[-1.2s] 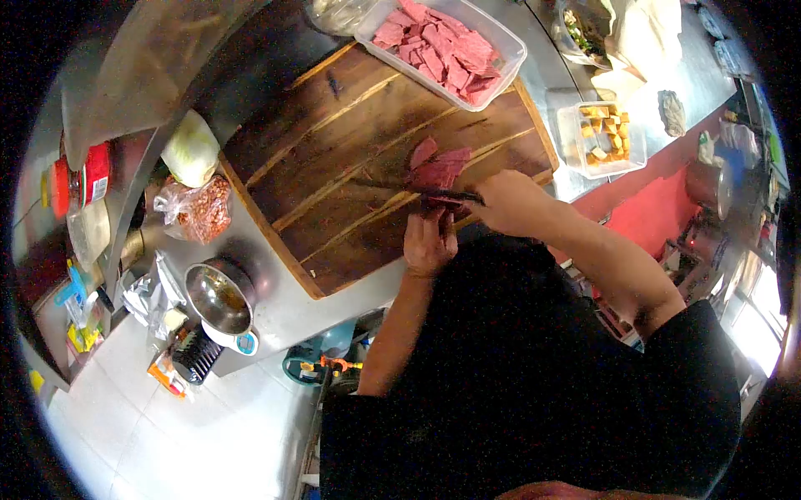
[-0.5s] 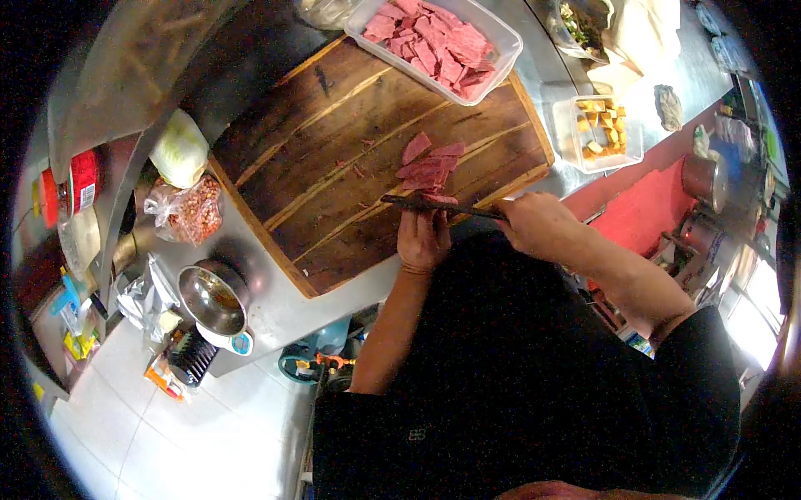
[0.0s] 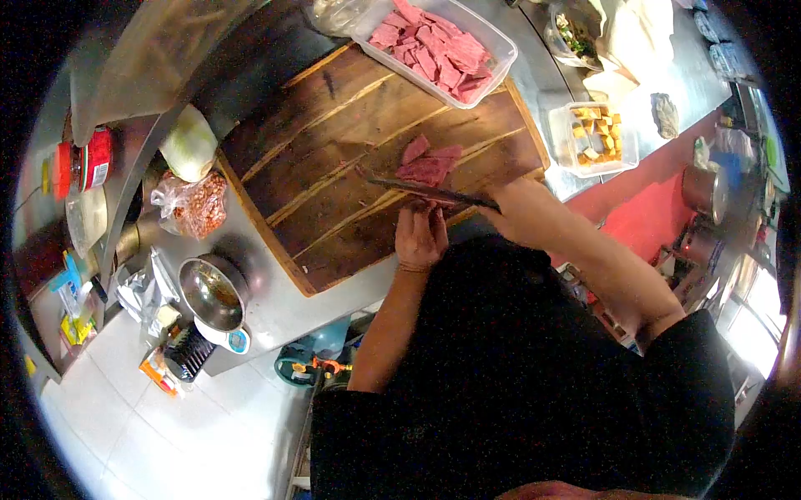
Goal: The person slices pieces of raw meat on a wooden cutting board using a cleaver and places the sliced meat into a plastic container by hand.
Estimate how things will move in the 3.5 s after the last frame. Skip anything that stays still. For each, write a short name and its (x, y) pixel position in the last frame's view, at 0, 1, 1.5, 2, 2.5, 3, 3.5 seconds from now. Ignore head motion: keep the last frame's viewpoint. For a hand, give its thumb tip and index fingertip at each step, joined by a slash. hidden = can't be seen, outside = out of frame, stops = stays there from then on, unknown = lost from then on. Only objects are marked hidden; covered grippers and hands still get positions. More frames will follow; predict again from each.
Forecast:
dark-bladed cleaver: (425, 191) (433, 198) (397, 180) (528, 175) (464, 191) (515, 32) (502, 163)
left hand: (437, 210)/(431, 203) (432, 213)/(430, 207) (433, 209)/(430, 204) (444, 176)/(396, 155) (454, 165)/(422, 138) (409, 40)/(378, 11) (362, 204)/(346, 187)
right hand: (483, 210)/(492, 204) (495, 220)/(495, 207) (444, 201)/(456, 195) (539, 208)/(542, 222) (468, 221)/(479, 234) (555, 90)/(565, 97) (554, 222)/(557, 192)

